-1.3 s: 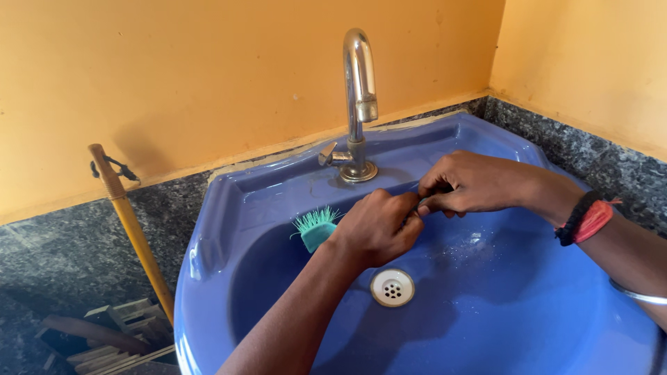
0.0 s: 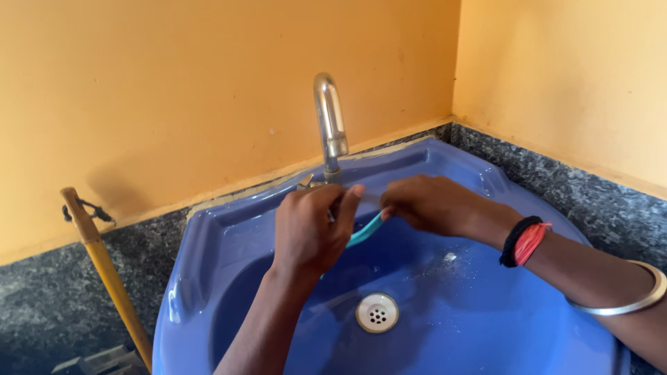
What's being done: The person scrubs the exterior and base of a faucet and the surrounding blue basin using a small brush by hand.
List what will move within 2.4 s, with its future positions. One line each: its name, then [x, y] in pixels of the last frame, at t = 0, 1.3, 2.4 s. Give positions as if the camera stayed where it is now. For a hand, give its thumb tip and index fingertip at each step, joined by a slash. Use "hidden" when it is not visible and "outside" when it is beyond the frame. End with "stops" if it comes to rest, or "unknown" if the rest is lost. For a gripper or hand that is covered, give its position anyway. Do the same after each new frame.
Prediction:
teal scrub brush: [363, 231] [413, 173] [371, 241]
left hand: [360, 189]/[344, 213] [322, 191]/[307, 183] [303, 179]/[304, 179]
right hand: [391, 217]/[387, 219] [455, 179]/[444, 179] [398, 235]/[404, 232]

